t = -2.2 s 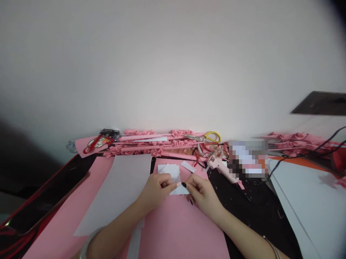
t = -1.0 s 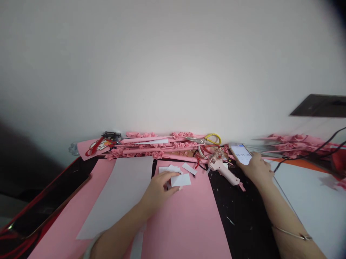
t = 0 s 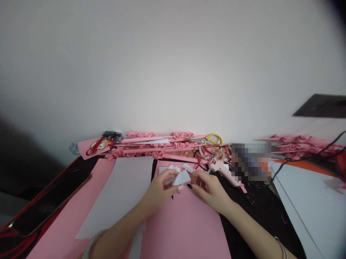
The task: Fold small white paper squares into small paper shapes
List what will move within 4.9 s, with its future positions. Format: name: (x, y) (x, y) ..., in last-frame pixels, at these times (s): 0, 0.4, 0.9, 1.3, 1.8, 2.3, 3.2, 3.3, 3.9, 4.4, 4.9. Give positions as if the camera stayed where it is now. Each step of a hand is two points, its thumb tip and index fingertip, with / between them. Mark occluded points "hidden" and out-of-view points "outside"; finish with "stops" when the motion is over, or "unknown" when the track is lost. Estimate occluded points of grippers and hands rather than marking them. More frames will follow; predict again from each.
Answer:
small white paper square: (182, 178) (185, 181) (185, 183) (184, 185) (184, 188) (183, 187) (184, 187) (183, 187) (184, 188) (183, 189) (183, 196)
left hand: (182, 187)/(181, 177) (184, 189)/(185, 180) (182, 182)/(186, 183) (182, 184)/(185, 179) (178, 182)/(182, 185) (179, 185)/(186, 179) (181, 186)/(186, 180) (181, 186)/(186, 180) (181, 187)/(185, 183) (181, 192)/(182, 185) (181, 197)/(185, 186)
right hand: (193, 185)/(191, 182) (193, 188)/(188, 187) (192, 181)/(191, 186) (189, 182)/(183, 178) (193, 182)/(186, 183) (187, 184)/(183, 180) (187, 185)/(182, 182) (187, 185)/(182, 182) (186, 187)/(183, 184) (185, 188)/(184, 189) (187, 193)/(187, 198)

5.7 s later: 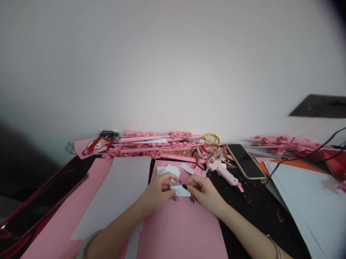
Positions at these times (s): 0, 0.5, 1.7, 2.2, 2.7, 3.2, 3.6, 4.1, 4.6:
small white paper square: (181, 191) (180, 194) (178, 182) (180, 183) (179, 187) (179, 184) (179, 185) (181, 184) (182, 186)
left hand: (178, 192)/(180, 183) (178, 188)/(172, 195) (177, 188)/(180, 178) (178, 185)/(181, 180) (176, 182)/(178, 192) (177, 180)/(179, 186) (177, 182)/(179, 188) (176, 181)/(181, 179) (173, 180)/(179, 181)
right hand: (185, 185)/(189, 191) (186, 188)/(189, 196) (183, 189)/(183, 180) (184, 188)/(183, 178) (183, 185)/(185, 182) (187, 180)/(189, 186) (186, 181)/(186, 183) (190, 181)/(185, 179) (194, 180)/(188, 182)

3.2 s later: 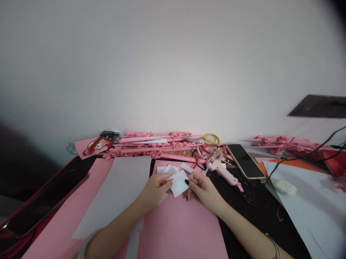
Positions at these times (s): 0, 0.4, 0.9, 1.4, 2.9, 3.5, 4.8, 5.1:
small white paper square: (179, 183) (179, 184) (181, 183) (182, 186) (181, 183) (183, 187) (181, 194) (181, 188)
left hand: (177, 180)/(179, 186) (177, 182)/(179, 187) (176, 181)/(181, 178) (173, 179)/(179, 181) (174, 176)/(178, 177) (176, 185)/(178, 193) (179, 190)/(180, 189) (177, 181)/(178, 180)
right hand: (186, 180)/(189, 186) (186, 180)/(186, 183) (190, 180)/(185, 179) (194, 179)/(187, 181) (187, 182)/(187, 186) (186, 186)/(186, 190) (183, 186)/(186, 190) (190, 178)/(190, 187)

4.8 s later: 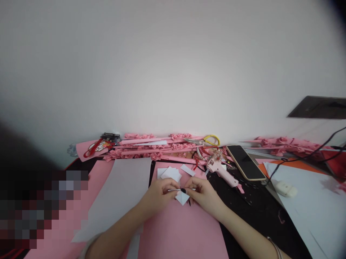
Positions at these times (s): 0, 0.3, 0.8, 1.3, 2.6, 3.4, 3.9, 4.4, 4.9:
small white paper square: (182, 196) (181, 190) (178, 187) (178, 185) (183, 183) (183, 186) (183, 187) (182, 186) (181, 183)
left hand: (179, 192)/(180, 191) (177, 183)/(178, 182) (173, 182)/(177, 180) (169, 174)/(175, 177) (177, 181)/(179, 197) (179, 184)/(178, 199) (180, 184)/(179, 197) (181, 184)/(182, 194) (180, 182)/(181, 192)
right hand: (183, 188)/(187, 192) (190, 180)/(190, 189) (189, 185)/(183, 181) (190, 184)/(187, 190) (189, 182)/(187, 192) (185, 186)/(186, 202) (183, 185)/(184, 199) (183, 187)/(180, 196) (182, 185)/(181, 194)

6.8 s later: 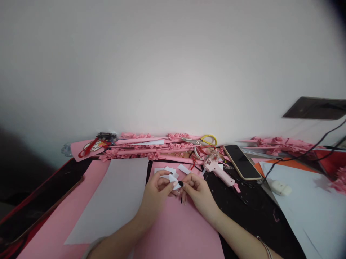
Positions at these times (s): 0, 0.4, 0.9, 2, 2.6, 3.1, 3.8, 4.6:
left hand: (175, 182)/(171, 174) (175, 182)/(172, 176) (175, 188)/(177, 180) (173, 184)/(173, 188) (176, 185)/(178, 184) (172, 185)/(175, 185) (176, 192)/(171, 187) (178, 193)/(170, 186)
right hand: (181, 181)/(184, 186) (178, 186)/(182, 189) (181, 182)/(182, 184) (182, 182)/(179, 192) (181, 183)/(178, 187) (180, 185)/(175, 188) (177, 189)/(177, 190) (178, 189)/(180, 192)

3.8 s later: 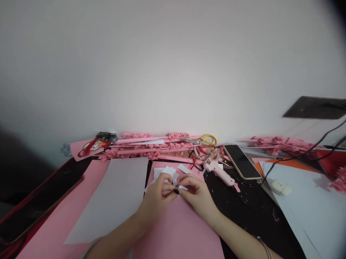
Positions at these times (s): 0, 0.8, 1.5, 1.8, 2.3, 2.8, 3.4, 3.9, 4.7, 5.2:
small white paper square: (180, 188) (179, 191) (181, 190) (178, 186) (179, 188) (178, 191) (178, 198) (180, 186) (176, 182) (175, 184)
left hand: (175, 192)/(171, 187) (178, 192)/(170, 186) (178, 190)/(171, 184) (177, 186)/(175, 181) (179, 190)/(179, 187) (178, 190)/(177, 192) (178, 195)/(176, 204) (177, 186)/(180, 193) (179, 184)/(178, 187) (179, 185)/(178, 188)
right hand: (177, 189)/(177, 189) (178, 189)/(180, 192) (183, 181)/(181, 189) (183, 181)/(186, 190) (182, 180)/(185, 189) (180, 185)/(183, 193) (180, 190)/(185, 196) (181, 185)/(188, 194) (184, 183)/(180, 172) (186, 183)/(177, 177)

